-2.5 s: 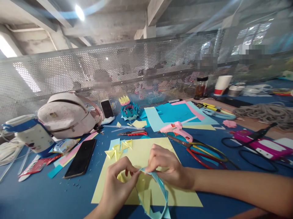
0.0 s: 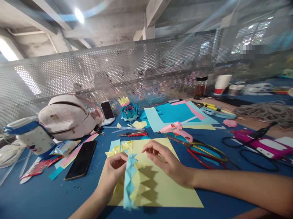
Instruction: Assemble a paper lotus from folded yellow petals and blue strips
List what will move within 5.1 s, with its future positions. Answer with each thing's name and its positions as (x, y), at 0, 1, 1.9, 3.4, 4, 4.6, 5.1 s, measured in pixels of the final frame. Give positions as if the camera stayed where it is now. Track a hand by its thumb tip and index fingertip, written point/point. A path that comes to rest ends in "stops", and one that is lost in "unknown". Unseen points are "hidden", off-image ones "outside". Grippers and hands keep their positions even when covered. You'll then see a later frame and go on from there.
blue paper ring with yellow petals: (131, 181) (139, 156) (137, 158) (139, 158) (140, 160) (134, 161) (135, 156)
left hand: (135, 162)/(130, 166) (133, 170)/(145, 168) (140, 169)/(137, 168) (141, 169)/(138, 164) (141, 170)/(139, 166) (134, 158)/(129, 166) (129, 155)/(130, 154)
right hand: (148, 154)/(143, 153) (143, 160)/(143, 161) (142, 165)/(146, 165) (142, 164)/(145, 167) (142, 164)/(147, 168) (140, 179)/(140, 175) (146, 168)/(146, 170)

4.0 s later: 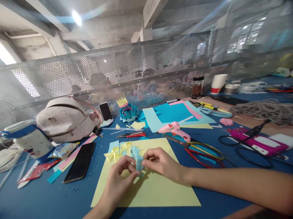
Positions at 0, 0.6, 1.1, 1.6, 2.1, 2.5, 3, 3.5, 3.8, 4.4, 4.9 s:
blue paper ring with yellow petals: (137, 160) (132, 161) (132, 157) (136, 154) (137, 152) (137, 156) (135, 158) (128, 149) (130, 156) (129, 152) (127, 147)
left hand: (138, 171)/(137, 167) (132, 159)/(127, 167) (127, 156)/(128, 155) (131, 160)/(130, 161) (113, 147)/(113, 150) (119, 147)/(123, 156) (134, 160)/(138, 166) (131, 161)/(129, 161) (136, 169)/(133, 170) (133, 164)/(131, 162) (129, 158)/(129, 156)
right hand: (140, 165)/(144, 168) (137, 180)/(138, 175) (143, 168)/(144, 170) (143, 150)/(146, 156) (146, 147)/(148, 153) (145, 150)/(146, 156) (143, 169)/(141, 167) (145, 158)/(144, 160) (139, 159)/(139, 158) (169, 154)/(180, 160) (174, 135)/(172, 133)

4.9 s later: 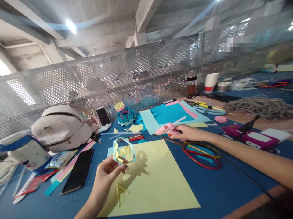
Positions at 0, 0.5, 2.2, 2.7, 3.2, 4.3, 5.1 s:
blue paper ring with yellow petals: (124, 152) (121, 152) (127, 158) (127, 158) (127, 156) (116, 147) (114, 148)
pink hot glue gun: (169, 130) (157, 139) (157, 151) (157, 151) (157, 152) (164, 124) (166, 133)
left hand: (126, 163)/(126, 162) (122, 163)/(122, 161) (126, 166)/(129, 165) (126, 165)/(130, 162) (126, 165)/(128, 167) (118, 159)/(118, 158) (116, 160)/(117, 158)
right hand: (170, 136)/(168, 134) (157, 147)/(158, 150) (158, 161)/(156, 159) (158, 160)/(152, 157) (158, 160)/(157, 157) (165, 129)/(175, 131) (176, 141)/(176, 137)

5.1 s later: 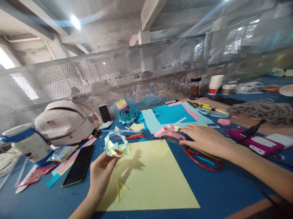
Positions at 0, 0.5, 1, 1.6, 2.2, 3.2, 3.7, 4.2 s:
folded yellow paper petal: (121, 190) (120, 190) (131, 189) (143, 180) (146, 180) (144, 179) (143, 175) (135, 168)
right hand: (179, 141)/(179, 137) (130, 194)/(123, 192) (129, 195)/(131, 186) (143, 191)/(140, 182) (146, 189)/(144, 178) (137, 183)/(140, 181) (136, 175)/(138, 177) (134, 166)/(136, 173)

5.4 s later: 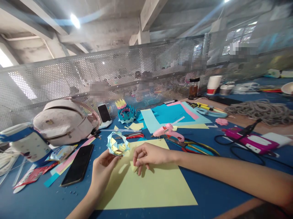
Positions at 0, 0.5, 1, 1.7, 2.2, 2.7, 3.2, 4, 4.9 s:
blue paper ring with yellow petals: (118, 144) (122, 146) (129, 153) (130, 155) (129, 157) (128, 157) (126, 155) (125, 152) (125, 151)
folded yellow paper petal: (134, 166) (133, 147) (134, 155) (135, 159) (133, 160) (132, 161) (134, 158) (131, 153) (131, 153)
left hand: (120, 155)/(120, 152) (123, 158)/(124, 154) (130, 164)/(129, 166) (129, 160)/(128, 160) (129, 159)/(126, 163) (128, 159)/(126, 161) (127, 156)/(125, 158) (123, 154)/(123, 155) (124, 154)/(122, 159)
right hand: (134, 166)/(135, 165) (136, 147)/(137, 147) (137, 153)/(137, 158) (141, 160)/(136, 162) (136, 166)/(133, 166) (135, 164)/(133, 166) (134, 172)/(131, 163) (132, 162)/(132, 163) (133, 160)/(134, 161)

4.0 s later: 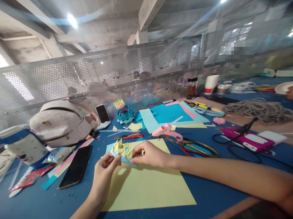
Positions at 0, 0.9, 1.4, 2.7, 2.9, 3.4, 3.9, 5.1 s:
blue paper ring with yellow petals: (124, 153) (123, 152) (124, 152) (126, 161) (122, 157) (125, 155) stops
left hand: (121, 155)/(121, 156) (122, 155)/(120, 159) (122, 155)/(122, 160) (116, 167)/(121, 174) (120, 165)/(121, 164) (127, 161)/(125, 164) (127, 161)/(124, 165) (126, 162)/(125, 168)
right hand: (131, 163)/(131, 163) (131, 161)/(133, 162) (131, 160)/(132, 162) (135, 156)/(132, 159) (133, 160)/(131, 162) (130, 166)/(127, 160) (128, 170)/(129, 162) (129, 170)/(129, 164)

